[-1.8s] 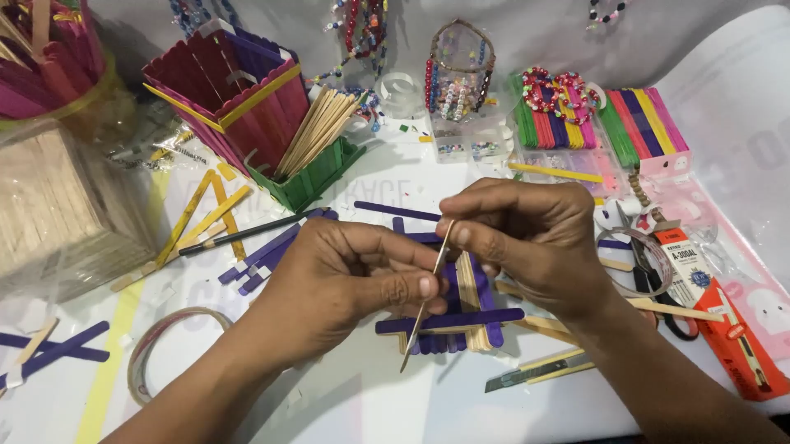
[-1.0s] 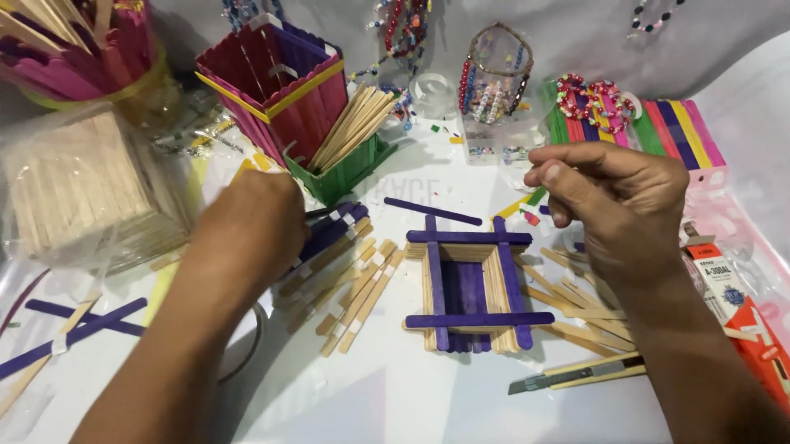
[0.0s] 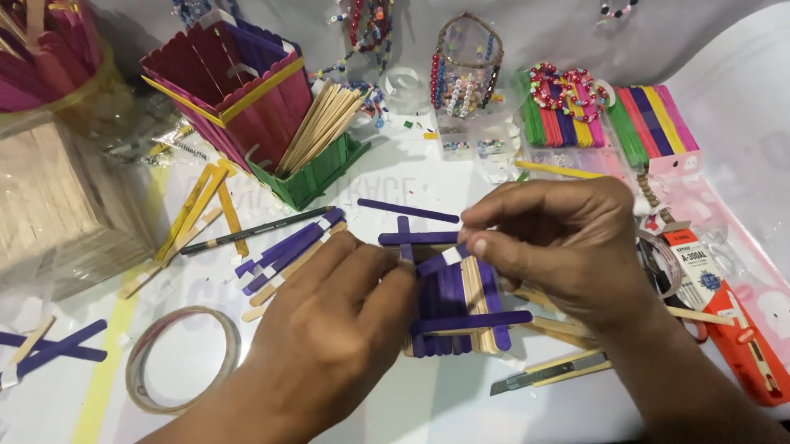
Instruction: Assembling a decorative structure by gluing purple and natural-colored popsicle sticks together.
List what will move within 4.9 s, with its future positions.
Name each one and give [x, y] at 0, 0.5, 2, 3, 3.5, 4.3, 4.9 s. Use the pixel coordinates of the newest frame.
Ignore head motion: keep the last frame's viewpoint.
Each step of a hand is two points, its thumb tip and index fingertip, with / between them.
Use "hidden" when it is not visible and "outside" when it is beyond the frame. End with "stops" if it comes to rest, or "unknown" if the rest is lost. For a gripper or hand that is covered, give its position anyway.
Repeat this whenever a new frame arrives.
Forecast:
purple popsicle stick with tape: [407, 276] [418, 318] [430, 320] [430, 369] [432, 368] [425, 343] [417, 364]
left hand: [407, 274]/[402, 274] [445, 310]/[458, 294] [446, 306]/[467, 288] [450, 339]/[458, 340] [450, 335]/[457, 338] [434, 335]/[435, 328] [431, 308]/[430, 309]
right hand: [466, 243]/[468, 219] [472, 241]/[472, 207] [478, 278]/[475, 263] [471, 333]/[463, 322] [469, 318]/[460, 321] [460, 308]/[453, 304] [459, 288]/[447, 278]

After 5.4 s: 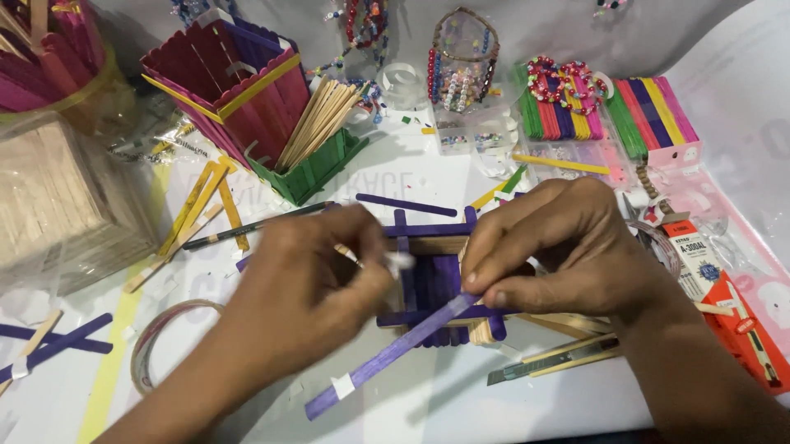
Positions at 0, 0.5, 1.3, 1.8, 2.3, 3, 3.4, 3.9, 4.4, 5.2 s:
purple popsicle stick with tape: [393, 353] [399, 290] [345, 196] [403, 257] [384, 251] [408, 261] [398, 266] [406, 271] [412, 261] [419, 282]
left hand: [378, 261]/[376, 281] [292, 244]/[246, 282] [351, 198]/[389, 203] [417, 269]/[423, 257] [410, 260]/[396, 259] [418, 267]/[424, 256] [427, 269]/[412, 270] [398, 318]/[403, 293] [397, 261]/[403, 253] [405, 276]/[398, 272]
right hand: [481, 305]/[468, 280] [468, 264]/[464, 249] [444, 245]/[440, 253] [432, 219]/[428, 221] [417, 223]/[419, 214] [440, 225]/[454, 237] [455, 242]/[449, 246] [452, 284]/[449, 277] [444, 259]/[444, 252] [440, 270]/[443, 279]

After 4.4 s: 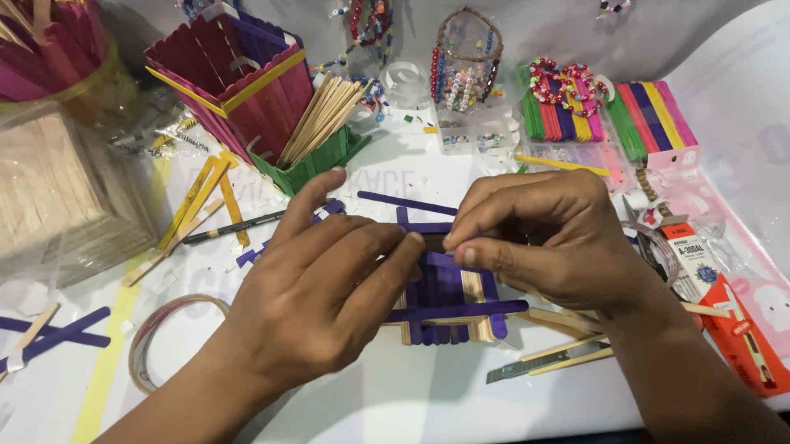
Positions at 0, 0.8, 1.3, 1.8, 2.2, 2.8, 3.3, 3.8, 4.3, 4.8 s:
purple popsicle stick with tape: [420, 257] [426, 277] [413, 313] [404, 300] [406, 303] [403, 314] [407, 316] [412, 316] [412, 307] [417, 307]
left hand: [405, 256]/[411, 247] [414, 270]/[405, 267] [428, 312]/[424, 329] [434, 299]/[427, 319] [433, 299]/[416, 325] [425, 304]/[415, 340] [433, 305]/[425, 339] [429, 305]/[436, 333] [430, 293]/[425, 339] [434, 295]/[432, 332]
right hand: [451, 255]/[451, 248] [446, 266]/[449, 275] [424, 304]/[450, 299] [452, 274]/[439, 244] [447, 272]/[432, 253] [459, 295]/[442, 278] [447, 311]/[433, 281] [447, 297]/[449, 260] [450, 268]/[438, 263] [444, 271]/[430, 256]

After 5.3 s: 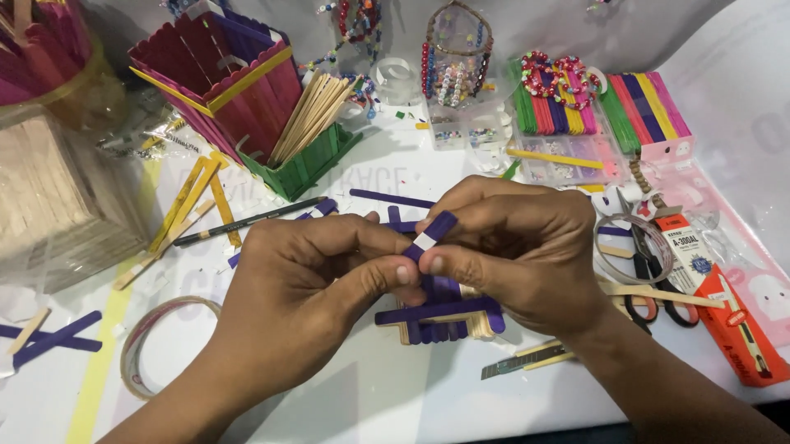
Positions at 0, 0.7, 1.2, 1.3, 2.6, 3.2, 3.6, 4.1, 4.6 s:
purple popsicle stick with tape: [395, 270] [410, 288] [417, 293] [410, 288] [391, 314] [376, 326] [385, 316] [405, 343] [386, 318]
left hand: [413, 265]/[421, 267] [429, 300]/[420, 285] [435, 306]/[423, 301] [423, 290]/[414, 286] [421, 272]/[421, 305] [408, 293]/[417, 316] [401, 306]/[405, 322] [409, 351]/[395, 363] [392, 319]/[407, 332]
right hand: [423, 259]/[432, 243] [441, 249]/[452, 258] [432, 302]/[440, 276] [428, 315]/[430, 273] [441, 293]/[430, 263] [438, 302]/[445, 289] [448, 319]/[423, 301] [433, 350]/[426, 343] [466, 267]/[458, 231]

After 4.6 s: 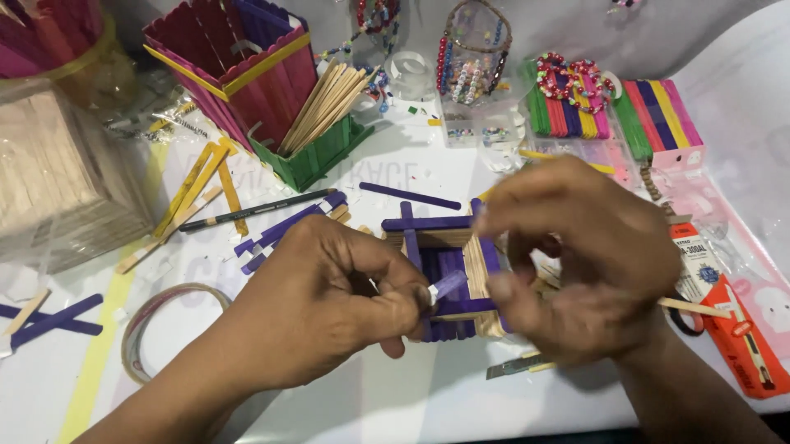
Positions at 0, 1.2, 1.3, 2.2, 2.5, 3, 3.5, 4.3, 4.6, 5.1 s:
purple popsicle stick with tape: [401, 314] [412, 291] [414, 291] [416, 296] [412, 294] [410, 294] [435, 248] [417, 275] [407, 279] [407, 306]
left hand: [407, 316]/[422, 329] [425, 272]/[407, 321] [437, 278]/[426, 311] [433, 287]/[426, 316] [425, 288]/[429, 318] [426, 279]/[418, 326] [427, 260]/[423, 238] [426, 264]/[421, 269] [420, 266]/[409, 276] [418, 272]/[422, 276]
right hand: [493, 266]/[482, 229] [431, 266]/[425, 233] [432, 266]/[426, 237] [434, 275]/[424, 248] [457, 265]/[428, 242] [436, 265]/[426, 245] [462, 243]/[459, 253] [443, 232]/[455, 277] [441, 240]/[449, 287] [447, 240]/[445, 257]

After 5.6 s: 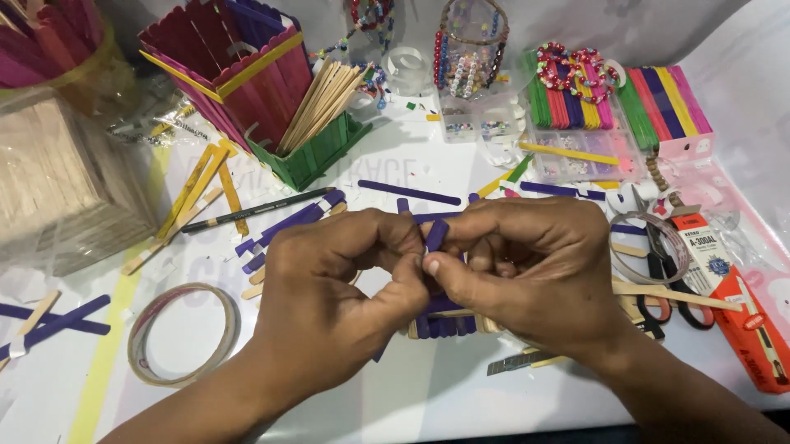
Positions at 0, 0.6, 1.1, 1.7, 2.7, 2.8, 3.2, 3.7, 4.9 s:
purple popsicle stick with tape: [409, 292] [416, 297] [443, 279] [431, 276] [432, 283] [432, 283] [428, 282] [423, 296] [426, 286]
left hand: [414, 258]/[412, 269] [415, 267]/[410, 287] [428, 267]/[418, 273] [423, 266]/[421, 271] [427, 271]/[424, 270] [428, 271]/[422, 269] [422, 263]/[415, 270] [422, 262]/[426, 272] [442, 269]/[432, 259]
right hand: [430, 260]/[440, 238] [437, 257]/[441, 258] [433, 258]/[456, 271] [441, 241]/[448, 252] [435, 243]/[454, 259] [435, 245]/[454, 262] [441, 243]/[450, 254] [455, 230]/[446, 229] [452, 224]/[453, 231]

